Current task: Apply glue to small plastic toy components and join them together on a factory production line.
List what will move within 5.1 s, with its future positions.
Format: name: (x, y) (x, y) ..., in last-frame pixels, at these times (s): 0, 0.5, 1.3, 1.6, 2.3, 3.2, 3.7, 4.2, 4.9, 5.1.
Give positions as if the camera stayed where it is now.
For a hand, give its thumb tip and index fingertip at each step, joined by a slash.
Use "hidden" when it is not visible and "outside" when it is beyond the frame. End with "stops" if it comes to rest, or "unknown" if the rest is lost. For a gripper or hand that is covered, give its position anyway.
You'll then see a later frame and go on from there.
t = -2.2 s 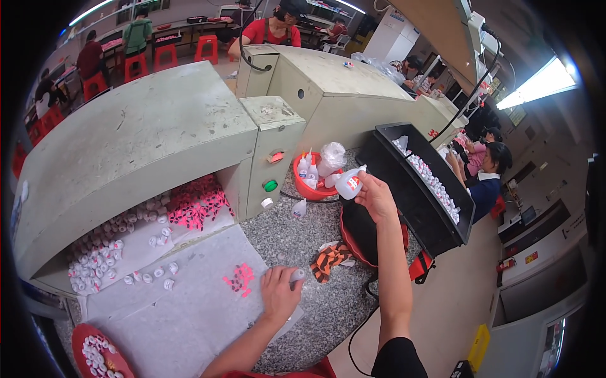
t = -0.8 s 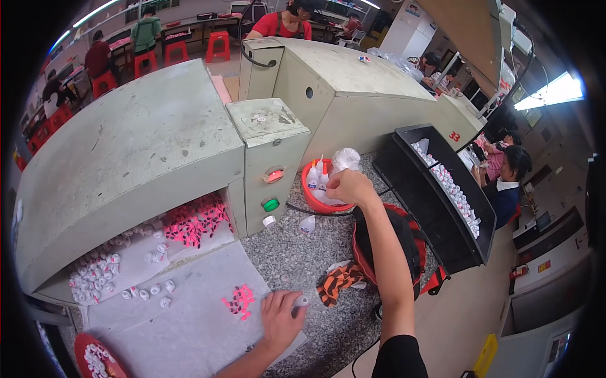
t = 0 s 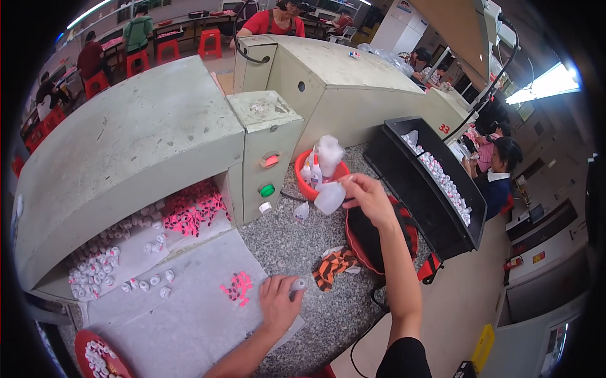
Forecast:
large translucent glue bottle: (330, 198) (319, 236) (336, 289) (337, 289) (333, 287) stops
right hand: (344, 180)/(338, 182) (313, 245)/(323, 229) (334, 300)/(339, 282) (334, 299)/(341, 282) (333, 298)/(337, 280) stops

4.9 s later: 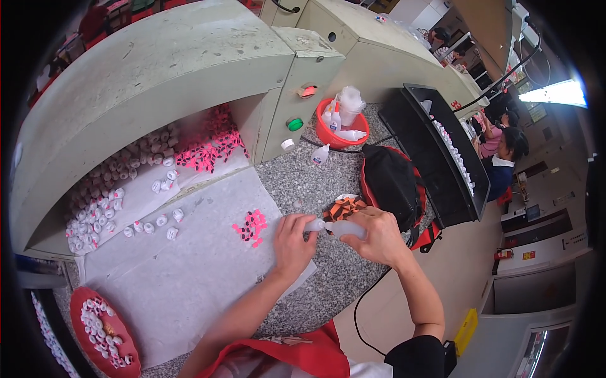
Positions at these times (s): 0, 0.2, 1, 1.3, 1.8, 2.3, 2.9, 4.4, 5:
large translucent glue bottle: (347, 229) (347, 229) (348, 234) (337, 237) (351, 128) hidden hidden hidden hidden
small glue bottle with blue label: (320, 155) (320, 155) (320, 155) (320, 155) (320, 155) (327, 154) (350, 209) (340, 229) (338, 221)
right hand: (346, 240)/(349, 223) (346, 239)/(350, 224) (344, 244)/(350, 230) (333, 248)/(334, 233) (348, 131)/(355, 124) (329, 161)/(336, 151) (338, 217)/(343, 205) (339, 236)/(342, 222) (337, 230)/(343, 217)

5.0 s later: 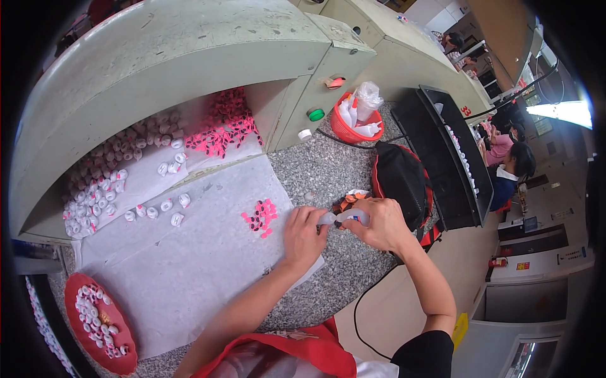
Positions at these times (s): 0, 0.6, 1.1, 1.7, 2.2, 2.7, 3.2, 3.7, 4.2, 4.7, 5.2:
small glue bottle with blue label: (353, 216) (351, 215) (351, 215) (356, 215) (368, 220) (376, 225) (382, 234) (386, 246) (329, 268) (227, 241) (242, 252)
orange and black striped cloth: (347, 201) (347, 201) (347, 201) (347, 201) (347, 201) (347, 201) (347, 201) (347, 201) (347, 201) (352, 204) (378, 232)
white tissue: (361, 193) (361, 193) (361, 193) (361, 193) (361, 193) (361, 193) (361, 193) (361, 193) (361, 193) (361, 193) (364, 239)
left hand: (324, 225)/(324, 212) (325, 224)/(323, 211) (325, 224)/(323, 212) (325, 224)/(323, 210) (314, 219)/(314, 198) (335, 229)/(338, 217) (341, 239)/(346, 228) (350, 250)/(352, 236) (319, 273)/(317, 257) (231, 243)/(219, 230) (245, 254)/(234, 238)
right hand: (349, 225)/(354, 212) (347, 223)/(355, 213) (348, 222)/(357, 214) (355, 226)/(357, 214) (369, 221)/(355, 214) (375, 231)/(364, 209) (371, 240)/(371, 220) (372, 248)/(371, 230) (323, 277)/(316, 261) (336, 220)/(343, 209) (382, 228)/(379, 229)

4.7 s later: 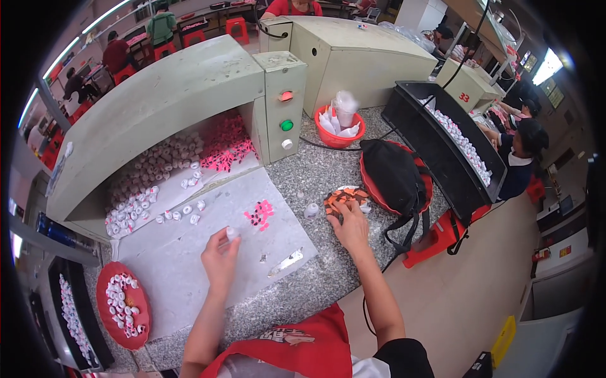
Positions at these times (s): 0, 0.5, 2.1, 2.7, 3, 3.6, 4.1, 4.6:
small glue bottle with blue label: (232, 234) (242, 237) (282, 254) (274, 253) (269, 252) (265, 250) (264, 243) (275, 246)
orange and black striped cloth: (345, 200) (374, 221) (357, 213) (341, 220) (341, 218) (341, 214) stops
white tissue: (364, 207) (355, 226) (347, 230) (358, 225) (360, 224) (352, 223) (360, 219) (357, 231)
left hand: (237, 239)/(229, 229) (246, 244)/(237, 231) (290, 262)/(281, 247) (286, 262)/(271, 244) (283, 260)/(267, 243) (280, 257)/(261, 241) (277, 250)/(257, 236) (286, 254)/(268, 233)
right hand: (332, 216)/(338, 206) (374, 216)/(374, 219) (354, 219)/(358, 210) (339, 232)/(346, 221) (339, 231)/(346, 220) (341, 224)/(350, 216) (339, 221)/(347, 217) (313, 239)/(318, 229)

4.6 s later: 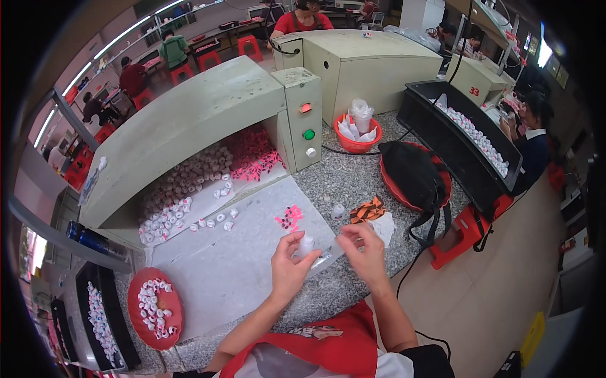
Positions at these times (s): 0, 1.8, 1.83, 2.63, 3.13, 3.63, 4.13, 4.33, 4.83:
glue bottle with red label: (367, 137) (367, 137) (367, 137) (365, 134) (359, 151) (349, 170) (356, 179) (355, 180) (343, 179)
small glue bottle with blue label: (306, 246) (312, 245) (312, 244) (260, 245) (260, 243) (259, 240) (284, 235) (285, 234) (294, 242)
left hand: (316, 252)/(299, 234) (322, 251)/(315, 236) (321, 251)/(313, 237) (268, 247)/(258, 241) (269, 246)/(258, 241) (270, 242)/(258, 238) (294, 240)/(281, 228) (296, 241)/(284, 226) (304, 252)/(302, 236)
right hand: (341, 237)/(345, 228) (318, 246)/(313, 227) (319, 243)/(313, 224) (368, 134)/(377, 131) (359, 148)/(378, 148) (353, 159)/(371, 159) (356, 170)/(367, 169) (357, 176)/(370, 170) (306, 230)/(298, 223)

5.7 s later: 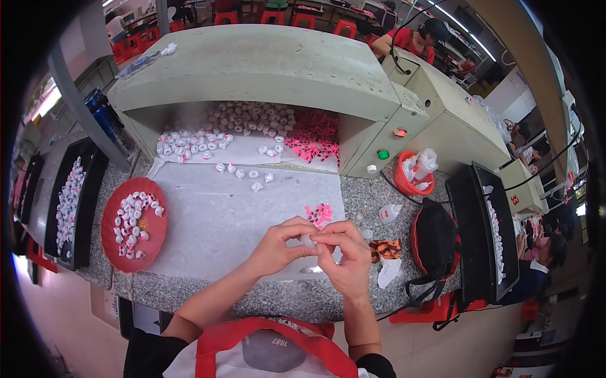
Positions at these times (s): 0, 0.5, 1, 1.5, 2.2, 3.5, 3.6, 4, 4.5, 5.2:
small glue bottle with blue label: (308, 241) (307, 238) (294, 240) (275, 232) (274, 234) (293, 236) (292, 235) (291, 236) (293, 243) (294, 249)
small nozzle cap: (359, 217) (359, 217) (359, 217) (359, 217) (359, 217) (320, 241) (319, 240) (319, 238) (316, 240) (301, 239)
left hand: (313, 252)/(318, 235) (311, 248)/(317, 231) (297, 245)/(296, 231) (282, 238)/(275, 227) (281, 239)/(279, 225) (296, 242)/(299, 223) (296, 242)/(298, 222) (294, 242)/(297, 222) (295, 252)/(301, 235) (298, 259)/(297, 245)
right hand: (318, 246)/(315, 235) (314, 248)/(311, 237) (314, 262)/(314, 246) (391, 249)/(398, 249) (390, 233)/(395, 229) (326, 250)/(328, 235) (326, 249)/(328, 237) (325, 248)/(327, 235) (325, 248)/(321, 237) (307, 243)/(305, 233)

